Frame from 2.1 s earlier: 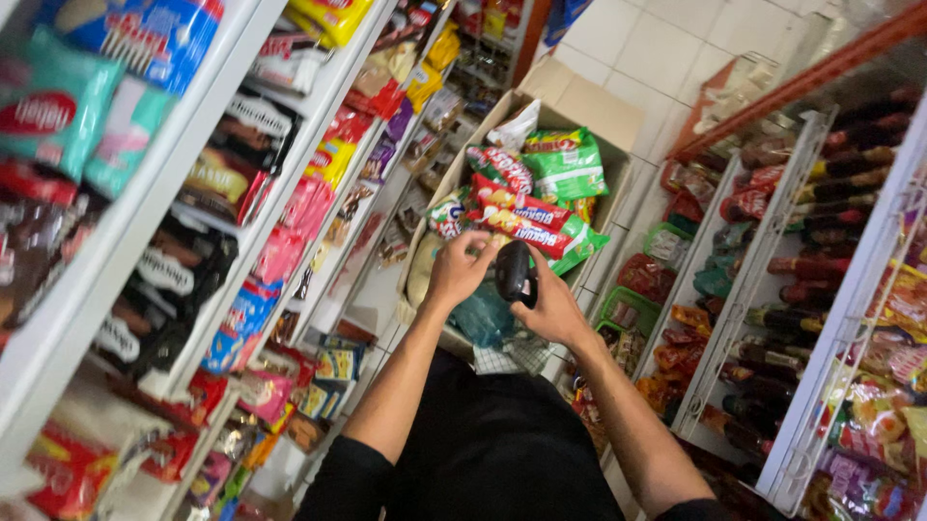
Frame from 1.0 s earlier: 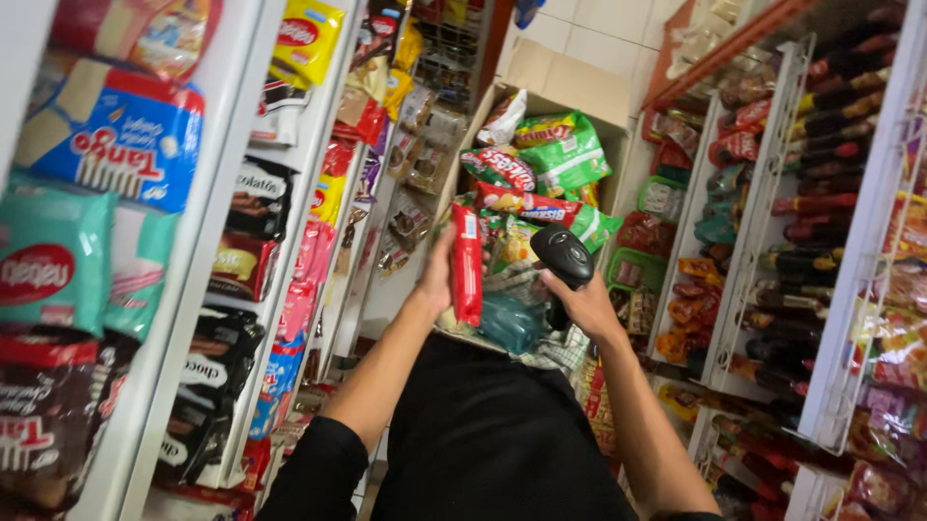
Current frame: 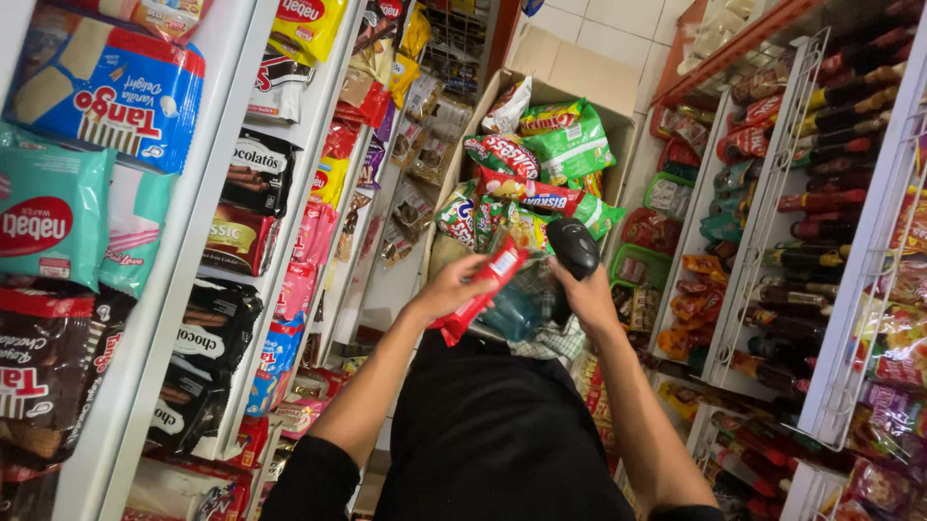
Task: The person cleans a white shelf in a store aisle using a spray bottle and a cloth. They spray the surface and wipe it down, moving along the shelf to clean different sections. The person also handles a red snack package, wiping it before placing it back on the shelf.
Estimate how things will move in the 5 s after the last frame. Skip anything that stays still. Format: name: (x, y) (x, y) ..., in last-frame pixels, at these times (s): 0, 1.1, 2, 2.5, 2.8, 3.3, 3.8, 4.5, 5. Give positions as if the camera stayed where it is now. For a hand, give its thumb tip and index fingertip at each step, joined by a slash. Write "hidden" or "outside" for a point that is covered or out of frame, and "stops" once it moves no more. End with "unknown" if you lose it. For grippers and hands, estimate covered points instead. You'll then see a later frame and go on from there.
black handheld barcode scanner: (571, 252) (521, 241) stops
red Biskuat biscuit pack: (479, 291) (439, 272) (442, 254) (494, 253) (512, 278) (486, 241) (468, 241) (488, 249) (463, 248)
beige cloth: (446, 258) (446, 258) (510, 240) (520, 245) (517, 225) (549, 225) (529, 272) (534, 230) (502, 259)
left hand: (493, 284)/(495, 259) (434, 256)/(446, 245) (429, 242)/(436, 221) (492, 244)/(488, 222) (503, 242)/(510, 226) (465, 232)/(477, 219) (461, 230)/(467, 224) (476, 241)/(482, 229) (440, 227)/(470, 238)
right hand: (550, 263)/(554, 251) (491, 268)/(484, 249) (542, 226)/(541, 222) (508, 283)/(513, 244) (545, 256)/(539, 219) (549, 253)/(553, 207) (540, 284)/(536, 258) (536, 257)/(536, 224) (522, 283)/(522, 247)

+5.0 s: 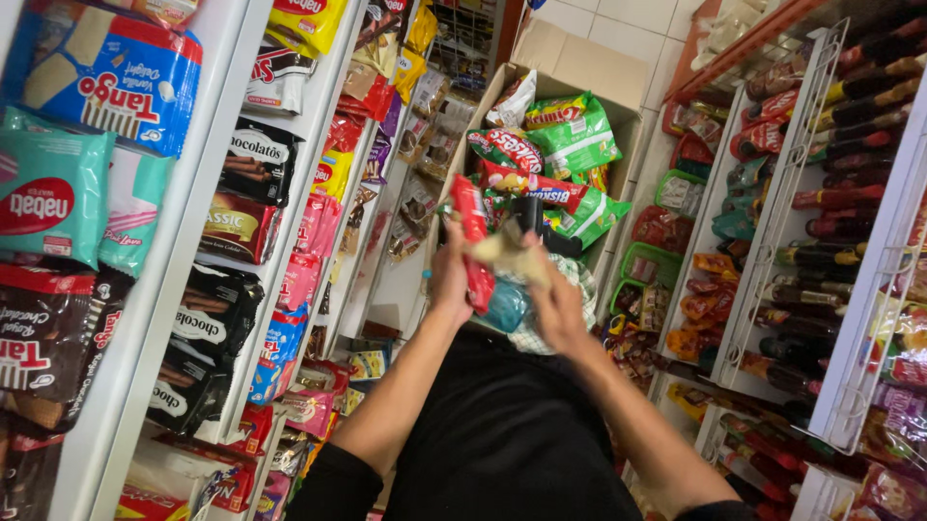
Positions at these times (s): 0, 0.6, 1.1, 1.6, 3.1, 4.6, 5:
black handheld barcode scanner: (533, 223) (533, 223) (533, 223) (533, 223) (533, 223) (533, 223) (535, 242)
red Biskuat biscuit pack: (472, 245) (460, 239) (453, 242) (459, 260) (497, 240) (449, 254) (482, 270)
beige cloth: (511, 256) (504, 279) (477, 270) (466, 328) stops
green and white checked towel: (558, 304) (558, 304) (558, 304) (546, 298) (517, 290) (520, 296) (521, 307)
left hand: (450, 223)/(480, 235) (432, 223)/(459, 221) (437, 234)/(456, 233) (443, 248)/(466, 246) (481, 253)/(485, 243) (436, 231)/(451, 227) (485, 259)/(491, 249)
right hand: (531, 281)/(532, 245) (519, 298)/(511, 278) (493, 300)/(488, 277) (548, 293)/(568, 265) (519, 313)/(521, 270) (537, 272)/(544, 245) (536, 261)/(549, 220)

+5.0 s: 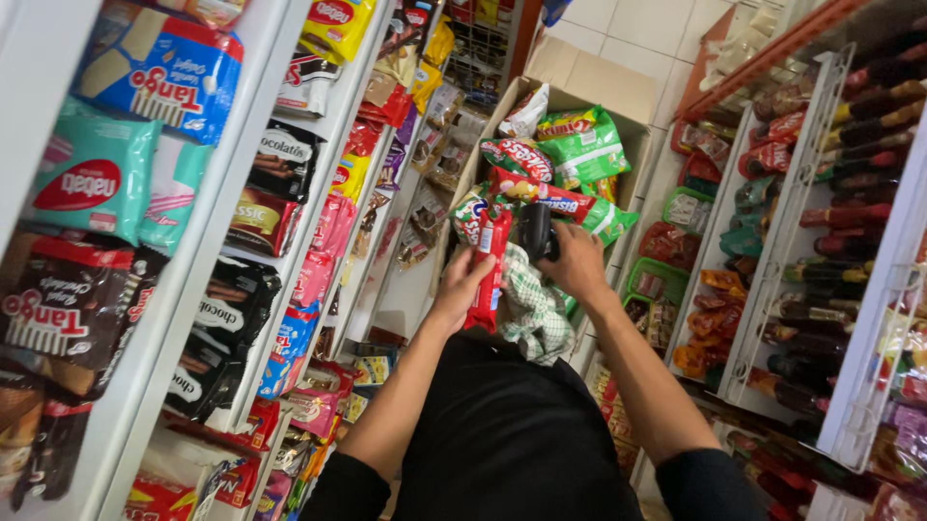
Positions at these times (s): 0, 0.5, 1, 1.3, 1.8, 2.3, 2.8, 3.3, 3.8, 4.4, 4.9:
black handheld barcode scanner: (537, 234) (533, 266) (531, 268) (533, 268) (542, 249) (527, 232) stops
red Biskuat biscuit pack: (488, 271) (485, 236) (485, 238) (485, 239) (479, 239) (478, 276) (412, 338) outside outside outside outside
left hand: (491, 259)/(497, 250) (490, 261)/(473, 234) (491, 261)/(473, 233) (492, 261)/(471, 232) (486, 261)/(466, 234) (485, 298)/(464, 260) (414, 383)/(364, 349) (22, 495)/outside outside outside outside
right hand: (541, 264)/(554, 223) (543, 297)/(540, 264) (539, 296)/(536, 264) (540, 297)/(535, 259) (536, 277)/(543, 246) (517, 251)/(525, 224) (465, 291)/(455, 262) (148, 229)/(139, 194) outside outside outside

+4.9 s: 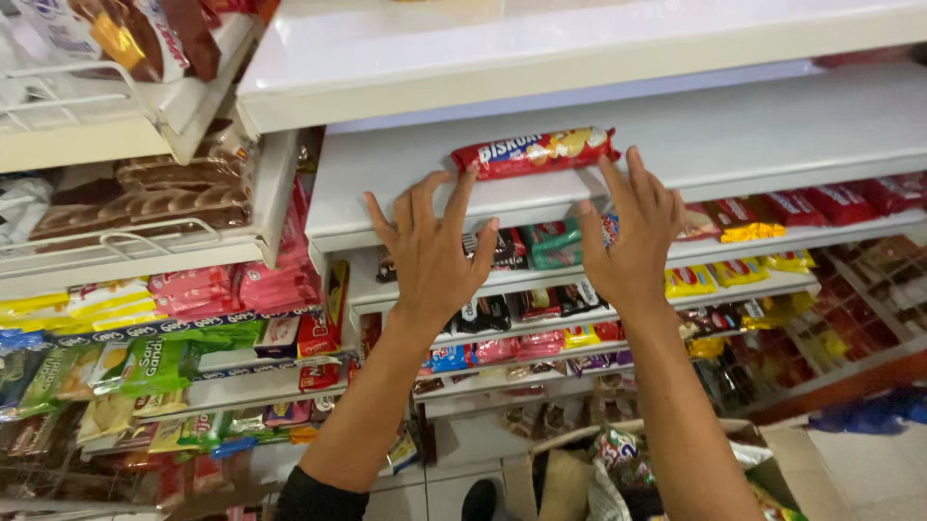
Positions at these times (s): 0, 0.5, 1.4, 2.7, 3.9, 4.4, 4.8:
red Biskuat biscuit pack: (747, 520) (747, 520) (747, 520) (747, 520) (771, 461) (663, 438) (619, 474)
beige cloth: (566, 485) (566, 485) (566, 485) (652, 488) (689, 492) (689, 492) (677, 499)
green and white checked towel: (605, 489) (605, 489) (689, 493) outside outside outside outside
left hand: (495, 218)/(469, 172) (609, 454)/(610, 444) (600, 479)/(614, 457) (671, 471)/(678, 449) (768, 463)/(776, 448) (639, 441)/(637, 443) (616, 494)/(624, 475)
right hand: (584, 206)/(603, 159) (704, 447)/(697, 443) outside/(685, 516) outside outside (730, 518)/(753, 516) outside/(703, 514)

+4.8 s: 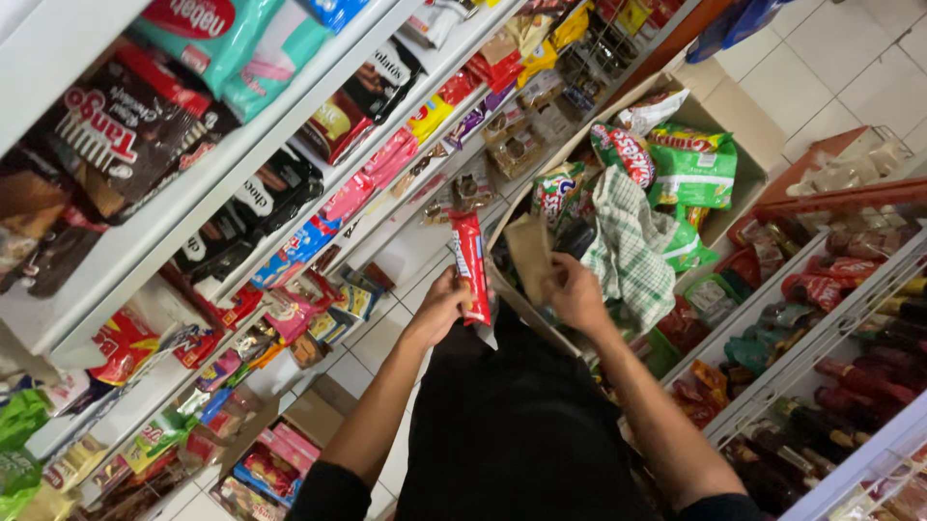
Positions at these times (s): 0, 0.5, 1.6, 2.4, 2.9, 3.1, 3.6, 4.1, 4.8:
red Biskuat biscuit pack: (471, 271) (462, 270) (437, 253) (446, 239) (454, 242) (445, 238) (461, 264) (489, 284) (506, 266)
beige cloth: (530, 258) (495, 271) (440, 301) (420, 308) (440, 289) (427, 318) (467, 296) (498, 266) (535, 270)
green and white checked towel: (632, 247) (632, 247) (632, 247) (632, 247) (632, 247) (632, 247) (632, 247) (632, 247) (600, 249)
left hand: (472, 294)/(475, 269) (468, 281)/(478, 265) (424, 260)/(444, 245) (423, 247)/(443, 242) (444, 253)/(460, 246) (419, 244)/(444, 244) (448, 257)/(471, 249) (470, 266)/(482, 259) (496, 257)/(501, 241)
right hand: (546, 282)/(554, 258) (515, 288)/(518, 276) (468, 335)/(454, 298) (463, 336)/(453, 299) (478, 315)/(468, 287) (473, 338)/(459, 303) (490, 309)/(488, 279) (509, 282)/(511, 251) (588, 284)/(612, 251)

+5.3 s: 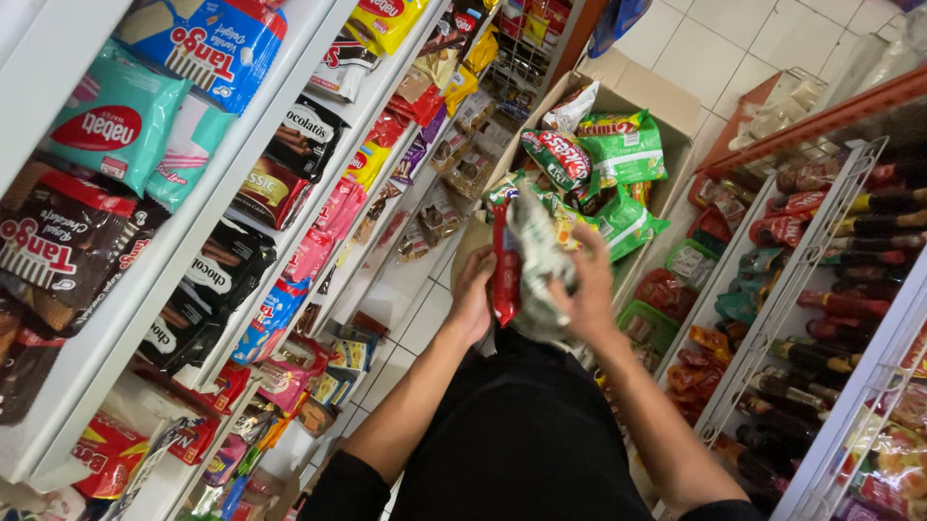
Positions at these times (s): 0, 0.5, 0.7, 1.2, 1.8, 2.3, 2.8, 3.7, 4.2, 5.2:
black handheld barcode scanner: (522, 256) (522, 256) (522, 256) (522, 256) (522, 256) (522, 256) (522, 256) (540, 276) (534, 287) (528, 275)
red Biskuat biscuit pack: (504, 263) (485, 278) (461, 246) (463, 275) (491, 301) (471, 262) (493, 276) (469, 282) (447, 276) (446, 277)
green and white checked towel: (539, 266) (506, 283) (489, 292) (563, 238) (488, 263) (500, 293) (565, 224) (583, 238) stops
left hand: (492, 257)/(499, 248) (489, 267)/(503, 260) (452, 256)/(478, 247) (443, 265)/(463, 258) (478, 264)/(491, 252) (474, 260)/(481, 258) (486, 268)/(496, 262) (458, 269)/(474, 266) (448, 273)/(440, 266) (446, 277)/(426, 271)
right hand: (552, 278)/(558, 255) (506, 274)/(514, 231) (498, 306)/(490, 266) (590, 232)/(615, 216) (499, 292)/(495, 274) (505, 304)/(502, 279) (575, 245)/(587, 210) (551, 291)/(542, 275) (521, 309)/(526, 306) (512, 303)/(527, 280)

